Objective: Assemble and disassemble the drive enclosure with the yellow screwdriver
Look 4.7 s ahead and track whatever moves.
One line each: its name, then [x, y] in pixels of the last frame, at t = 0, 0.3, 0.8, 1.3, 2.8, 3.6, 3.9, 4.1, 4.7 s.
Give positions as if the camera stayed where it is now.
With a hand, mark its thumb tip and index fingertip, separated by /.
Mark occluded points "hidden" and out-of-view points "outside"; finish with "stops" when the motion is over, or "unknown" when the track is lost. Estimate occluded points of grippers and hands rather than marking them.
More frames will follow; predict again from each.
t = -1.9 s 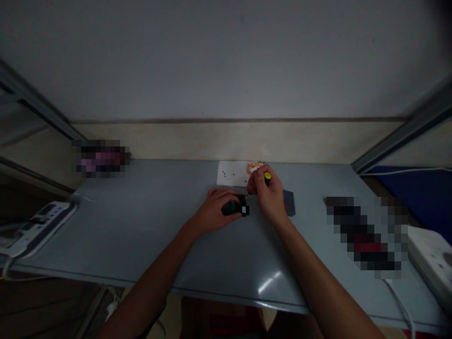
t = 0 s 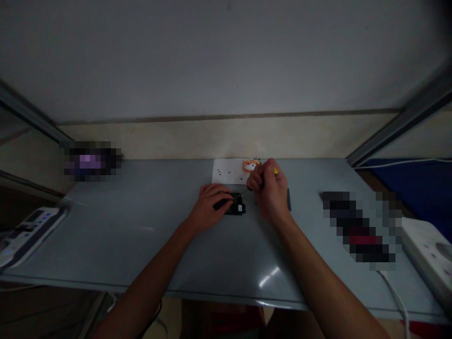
black and yellow screwdriver: [261, 183] [260, 180] [259, 182] [259, 184] [258, 183] [255, 184] [254, 183] [249, 183] [250, 180]
left hand: [232, 201]/[233, 200] [232, 201]/[233, 199] [233, 202]/[234, 201] [233, 202]/[234, 201] [238, 214]/[237, 195] [238, 213]/[238, 195] [237, 213]/[237, 195] [237, 214]/[238, 196] [118, 171]/[95, 169]
right hand: [271, 157]/[264, 175] [272, 157]/[266, 174] [265, 159]/[264, 177] [265, 161]/[263, 178] [259, 164]/[261, 177] [252, 167]/[255, 178] [252, 167]/[252, 179] [258, 165]/[246, 180] [256, 166]/[247, 178]

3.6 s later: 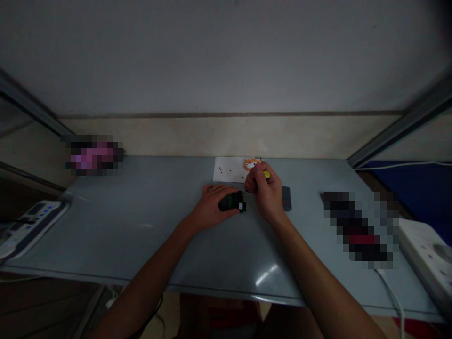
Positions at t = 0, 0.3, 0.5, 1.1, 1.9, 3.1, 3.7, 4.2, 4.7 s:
left hand: [239, 211]/[239, 193] [238, 211]/[239, 193] [239, 212]/[240, 194] [120, 167]/[97, 163] [110, 177]/[80, 168] [118, 177]/[86, 166] [118, 177]/[88, 168] [116, 178]/[91, 170] [114, 178]/[91, 172]

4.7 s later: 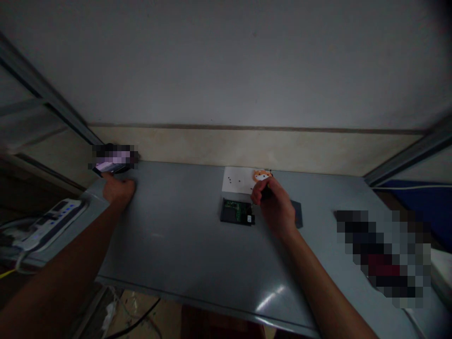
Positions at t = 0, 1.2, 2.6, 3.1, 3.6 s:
left hand: [129, 182]/[109, 175] [133, 181]/[106, 169] [125, 180]/[97, 167] [124, 178]/[99, 165] [125, 180]/[104, 168]
right hand: [271, 180]/[261, 192] [262, 186]/[259, 191] [259, 189]/[258, 193] stops

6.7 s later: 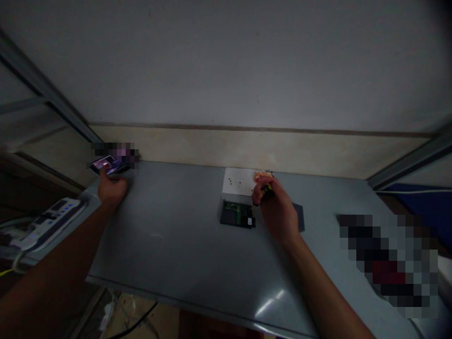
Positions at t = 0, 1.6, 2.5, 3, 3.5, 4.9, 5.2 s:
right hand: [274, 180]/[259, 183] [261, 189]/[260, 193] [264, 185]/[257, 193] [260, 189]/[263, 193] [263, 186]/[268, 192] [263, 188]/[265, 193] [265, 186]/[263, 195]

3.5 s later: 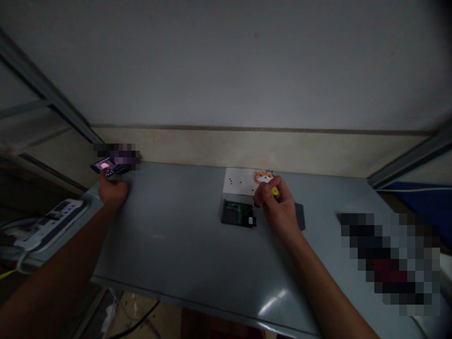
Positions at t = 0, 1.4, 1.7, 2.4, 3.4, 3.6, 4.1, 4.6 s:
black and yellow screwdriver: [267, 198] [264, 198] [266, 197] [257, 199] [262, 197] stops
right hand: [263, 185]/[268, 191] [263, 187]/[265, 192] [265, 185]/[263, 193] [263, 185]/[251, 187] [264, 184]/[265, 186] [265, 184]/[268, 188] [268, 183]/[270, 189] [272, 183]/[268, 187]

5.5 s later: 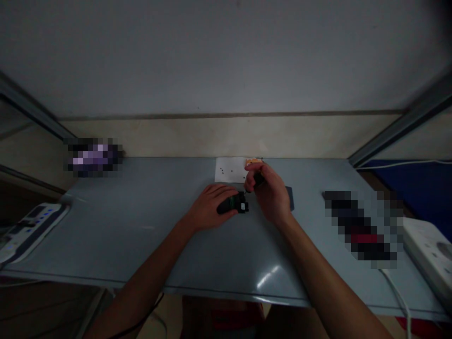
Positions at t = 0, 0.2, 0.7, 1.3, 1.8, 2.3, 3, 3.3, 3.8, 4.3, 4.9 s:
black and yellow screwdriver: [256, 181] [253, 182] [260, 186] [259, 183] [259, 182] [262, 181] [260, 177] [269, 169] [268, 169] [264, 169] [256, 172]
left hand: [237, 212]/[240, 195] [240, 212]/[243, 192] [239, 211]/[244, 194] [239, 211]/[242, 195] [239, 211]/[239, 202] [238, 212]/[239, 202] [243, 214]/[244, 204] [243, 212]/[243, 203] [219, 187]/[226, 186] [220, 189]/[223, 181] [225, 189]/[225, 189]
right hand: [265, 166]/[247, 171] [259, 168]/[245, 173] [264, 167]/[261, 177] [269, 163]/[255, 170] [260, 166]/[258, 173] [260, 164]/[260, 172] [259, 165]/[259, 166] [279, 159]/[275, 166] [279, 160]/[277, 164] [276, 157]/[270, 163] [266, 160]/[260, 167]

